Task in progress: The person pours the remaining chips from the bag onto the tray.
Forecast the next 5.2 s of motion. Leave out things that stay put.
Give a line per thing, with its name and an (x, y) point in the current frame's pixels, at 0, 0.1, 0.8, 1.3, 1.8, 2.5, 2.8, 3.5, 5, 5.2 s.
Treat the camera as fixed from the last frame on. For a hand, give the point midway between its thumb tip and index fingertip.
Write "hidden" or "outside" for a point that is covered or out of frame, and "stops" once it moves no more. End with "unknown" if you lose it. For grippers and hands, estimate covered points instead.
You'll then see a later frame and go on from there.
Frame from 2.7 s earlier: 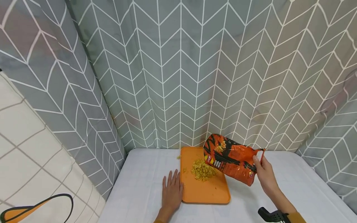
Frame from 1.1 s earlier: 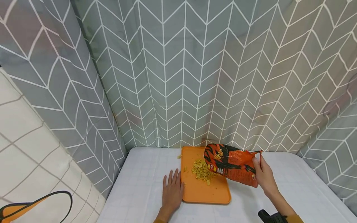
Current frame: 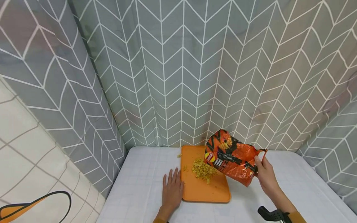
orange chip bag: (233, 157) (233, 162) (234, 159) (231, 158) (228, 161) (231, 159) (232, 162) (231, 160) (237, 150) (233, 160)
right hand: (256, 156) (258, 156) (257, 155) (254, 153) (249, 155) (254, 155) (255, 156) (254, 156) (259, 154) (258, 156)

